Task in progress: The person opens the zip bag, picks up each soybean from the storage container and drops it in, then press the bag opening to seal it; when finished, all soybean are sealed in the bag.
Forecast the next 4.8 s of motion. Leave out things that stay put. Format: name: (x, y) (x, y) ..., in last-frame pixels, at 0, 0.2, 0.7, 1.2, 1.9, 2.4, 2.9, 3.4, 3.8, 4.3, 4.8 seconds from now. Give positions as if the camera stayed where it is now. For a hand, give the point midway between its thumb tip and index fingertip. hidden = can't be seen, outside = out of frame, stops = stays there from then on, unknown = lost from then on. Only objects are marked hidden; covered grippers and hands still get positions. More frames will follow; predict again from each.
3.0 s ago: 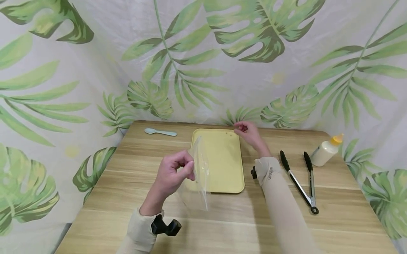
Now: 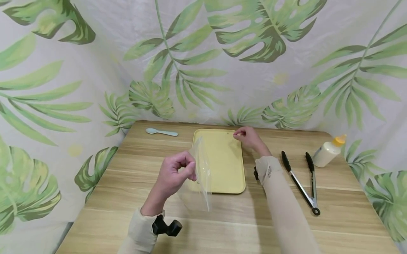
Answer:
soybean: (234, 135) (232, 134) (222, 135) (213, 148) (202, 163) (198, 164) hidden hidden hidden hidden hidden
right hand: (226, 136) (225, 135) (215, 137) (206, 148) (196, 164) (192, 165) (195, 160) (212, 133) (220, 121) (223, 133) (220, 136)

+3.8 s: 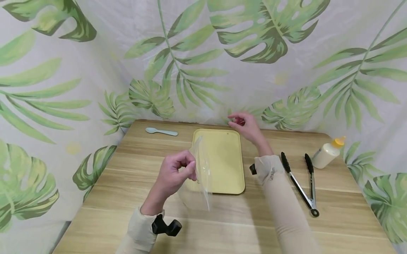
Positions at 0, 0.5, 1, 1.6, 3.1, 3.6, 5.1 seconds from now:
soybean: (228, 133) (228, 133) (228, 133) (228, 138) (231, 141) (234, 138) (226, 137)
right hand: (221, 121) (222, 134) (220, 136) (221, 139) (224, 141) (227, 139) (219, 138)

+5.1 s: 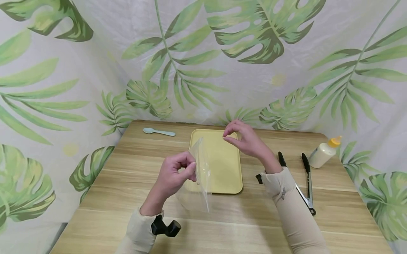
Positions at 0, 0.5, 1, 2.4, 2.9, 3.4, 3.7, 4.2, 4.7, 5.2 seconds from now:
clear plastic zip bag: (196, 177) (196, 177) (198, 178) (197, 179) (198, 178) (198, 177) (198, 176) (198, 172) (198, 168) (203, 170)
soybean: (224, 137) (219, 142) (214, 152) (201, 167) hidden hidden hidden hidden hidden hidden
left hand: (188, 167) (189, 167) (189, 167) (189, 167) (189, 167) (189, 167) (189, 165) (185, 159) (181, 153) (176, 151)
right hand: (217, 138) (212, 143) (208, 154) (195, 167) (197, 166) (201, 165) (206, 164) (209, 182) (208, 184) (221, 161)

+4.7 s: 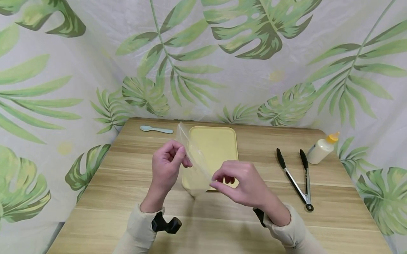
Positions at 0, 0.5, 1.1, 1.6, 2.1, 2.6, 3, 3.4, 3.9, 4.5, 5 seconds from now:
clear plastic zip bag: (195, 166) (200, 168) (211, 168) (214, 174) (216, 175) (215, 176) (217, 180) (216, 181) (216, 181) (216, 180) (216, 178)
left hand: (178, 151) (173, 149) (176, 145) (179, 149) (189, 155) (192, 155) (197, 157) (197, 158) (196, 158) (196, 158) (193, 157)
right hand: (205, 182) (219, 159) (236, 152) (241, 152) (231, 156) (218, 155) (204, 158) (201, 159) (200, 159) (207, 158) (212, 157)

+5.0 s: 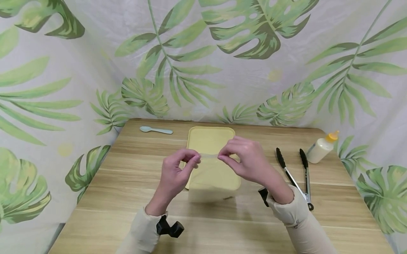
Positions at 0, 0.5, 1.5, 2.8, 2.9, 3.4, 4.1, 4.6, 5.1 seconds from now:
left hand: (192, 157) (191, 158) (190, 157) (187, 155) stops
right hand: (212, 157) (214, 158) (220, 158) (227, 157) (228, 157) (230, 157) (235, 157) stops

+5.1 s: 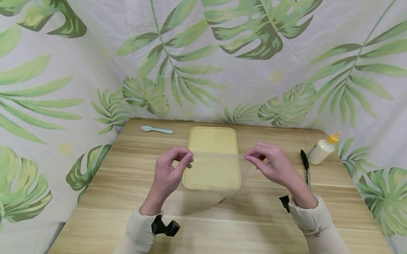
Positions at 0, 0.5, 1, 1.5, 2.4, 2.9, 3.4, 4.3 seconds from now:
clear plastic zip bag: (214, 179) (214, 179) (214, 179) (214, 179) (207, 176) (175, 183) (149, 180) (155, 164)
left hand: (185, 156) (183, 156) (184, 156) (183, 155) (174, 155) (144, 156) (115, 149) (130, 133)
right hand: (239, 159) (238, 159) (239, 159) (238, 159) (232, 162) (205, 161) (176, 154) (172, 135)

